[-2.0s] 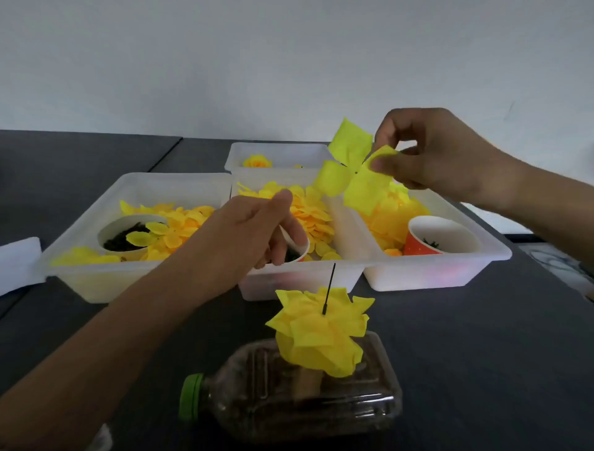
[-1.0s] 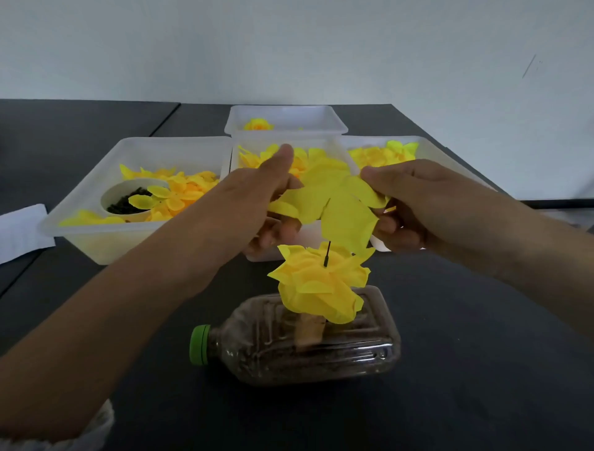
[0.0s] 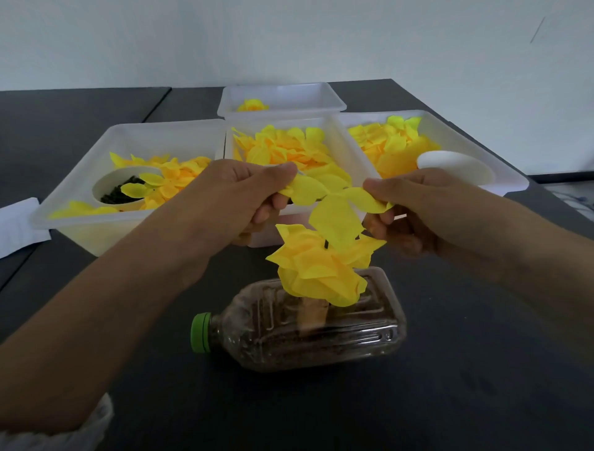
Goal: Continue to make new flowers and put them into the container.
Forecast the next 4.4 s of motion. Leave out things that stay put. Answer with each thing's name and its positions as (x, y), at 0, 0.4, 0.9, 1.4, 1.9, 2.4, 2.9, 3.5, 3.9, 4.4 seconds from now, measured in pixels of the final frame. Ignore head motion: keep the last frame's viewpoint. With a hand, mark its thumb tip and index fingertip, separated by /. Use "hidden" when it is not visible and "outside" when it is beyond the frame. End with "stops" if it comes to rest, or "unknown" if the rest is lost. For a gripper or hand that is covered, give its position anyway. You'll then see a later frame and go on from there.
large yellow four-petal fabric layer: (334, 197) (342, 208) (332, 224) (334, 210) (337, 213) (336, 196) (338, 195) (335, 203) (333, 214) (331, 234)
left hand: (296, 162)/(283, 218) (313, 182)/(313, 230) (303, 210)/(298, 248) (294, 199)/(288, 243) (304, 193)/(289, 235) (288, 176)/(297, 212) (288, 174)/(304, 201) (289, 181)/(290, 219) (287, 193)/(285, 226) (286, 210)/(284, 248)
right hand: (355, 181)/(377, 222) (364, 190)/(379, 232) (352, 201)/(367, 246) (368, 178)/(368, 227) (374, 190)/(367, 240) (374, 173)/(363, 219) (375, 173)/(372, 216) (371, 182)/(372, 227) (366, 193)/(365, 237) (355, 211)/(368, 252)

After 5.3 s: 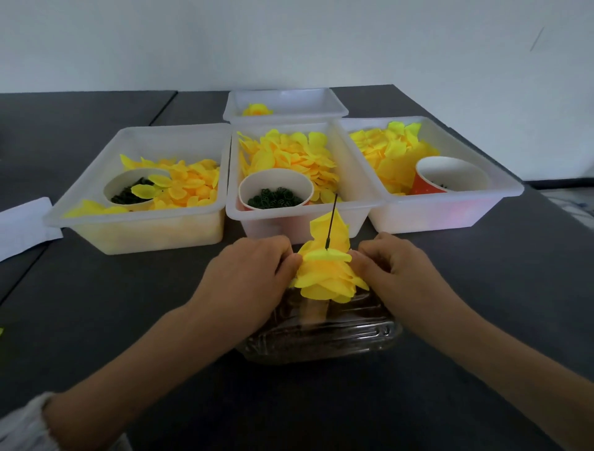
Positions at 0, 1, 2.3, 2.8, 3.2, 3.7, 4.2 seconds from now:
large yellow four-petal fabric layer: (328, 251) (332, 249) (339, 258) stops
yellow fabric rose: (328, 279) (340, 273) (339, 266) (335, 267) stops
green star-shaped calyx: hidden hidden hidden (391, 118) (338, 197) (333, 201) (330, 223)
left hand: (304, 249)/(288, 272) (339, 264)/(348, 250) (331, 265)/(357, 255) stops
right hand: (347, 251)/(364, 280) (362, 229)/(372, 264) (437, 174)/(430, 182) (387, 111)/(391, 111) (328, 185)/(326, 196) (320, 188)/(318, 200) (316, 198)/(326, 207)

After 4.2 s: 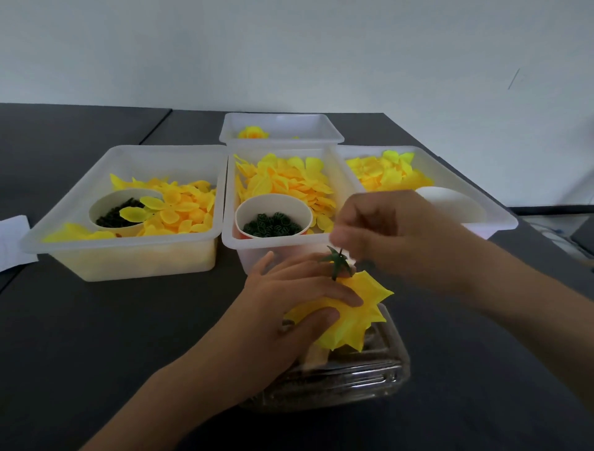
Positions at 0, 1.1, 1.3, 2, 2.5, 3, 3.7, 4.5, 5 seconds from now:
yellow fabric rose: (343, 314) (316, 324) (306, 312) (304, 309) (325, 308) (337, 270) (379, 162) (328, 171) (314, 171)
green star-shaped calyx: (339, 261) (329, 277) (328, 280) (326, 291) (332, 292) (342, 254) hidden hidden hidden
left hand: (336, 306)/(362, 296) (319, 295)/(345, 298) (298, 228)/(311, 245) (291, 225)/(314, 223) (265, 272)/(283, 275) (268, 244)/(288, 273) (365, 101)/(355, 93) (319, 115)/(309, 119) (293, 148)/(287, 116)
right hand: (325, 234)/(334, 244) (309, 260)/(335, 271) (308, 261)/(339, 268) (312, 272)/(339, 282) (320, 278)/(332, 285) (331, 244)/(340, 248) (357, 147)/(324, 162) (316, 174)/(324, 113) (342, 119)/(342, 107)

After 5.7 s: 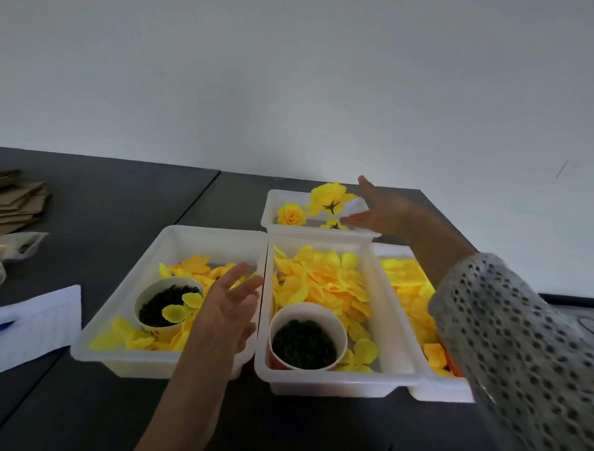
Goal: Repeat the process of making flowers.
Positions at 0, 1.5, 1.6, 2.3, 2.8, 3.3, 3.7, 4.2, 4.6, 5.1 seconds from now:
yellow fabric rose: (330, 199) (315, 225) stops
left hand: (261, 298)/(252, 267) (163, 297)/(155, 299) (163, 285)/(157, 289) (186, 266)/(189, 269) (377, 387)/(381, 390) (394, 407)/(397, 412) (408, 429)/(411, 434) (411, 438)/(409, 440) (410, 442)/(408, 444) outside
right hand: (351, 192)/(365, 194) outside outside outside outside outside stops

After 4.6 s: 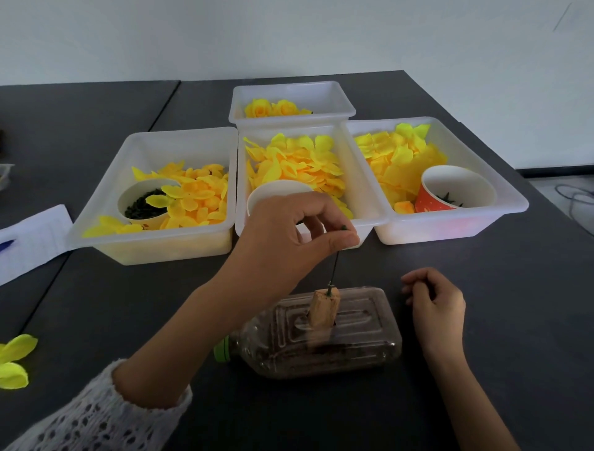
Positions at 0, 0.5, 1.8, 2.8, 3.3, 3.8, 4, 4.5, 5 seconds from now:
small dark green plastic flower core: (339, 247) (332, 280) (330, 285) stops
small yellow four-petal fabric layer: hidden hidden hidden (287, 202) (335, 212) (328, 232) (340, 233) (378, 253) (440, 362)
left hand: (355, 234)/(353, 234) (346, 283)/(338, 282) (195, 185)/(200, 189) (290, 142)/(298, 104) (341, 209)/(337, 163) (327, 206)/(321, 207) (319, 198)/(318, 207) (332, 219)/(335, 228) (396, 337)/(397, 360)
right hand: (419, 285)/(403, 283) (417, 285)/(402, 283) (414, 288)/(398, 284) (398, 207)/(371, 208) (334, 209)/(340, 235) (337, 214)/(341, 255) (350, 209)/(351, 249) (369, 250)/(375, 293) (473, 359)/(441, 390)

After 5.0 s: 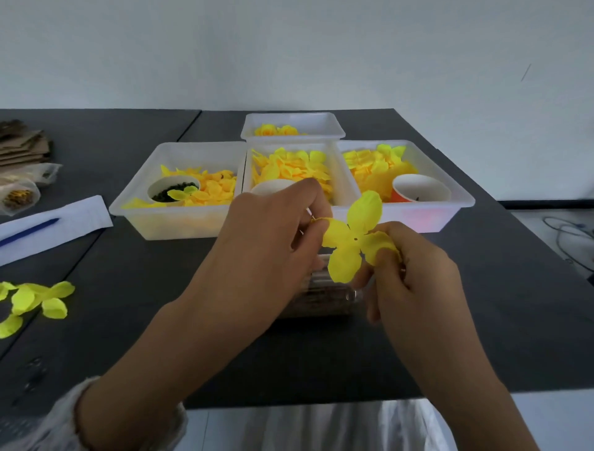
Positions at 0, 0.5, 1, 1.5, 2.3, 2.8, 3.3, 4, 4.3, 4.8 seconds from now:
small yellow four-petal fabric layer: (357, 239) (368, 290) (344, 261) (319, 194) (311, 196) (309, 207) (311, 198) (307, 238) (304, 242) (311, 247)
left hand: (330, 218)/(328, 227) (352, 246)/(351, 277) (321, 237)/(338, 234) (295, 184)/(310, 181) (295, 193)/(297, 188) (291, 213)/(296, 211) (287, 199)/(292, 196) (287, 245)/(290, 242) (298, 208)/(305, 217) (331, 240)/(339, 244)
right hand: (383, 248)/(361, 262) (384, 277)/(398, 277) (371, 255)/(380, 242) (338, 173)/(336, 198) (331, 191)/(324, 208) (323, 207)/(320, 220) (333, 191)/(325, 208) (324, 230)/(329, 252) (330, 223)/(328, 236) (297, 183)/(291, 189)

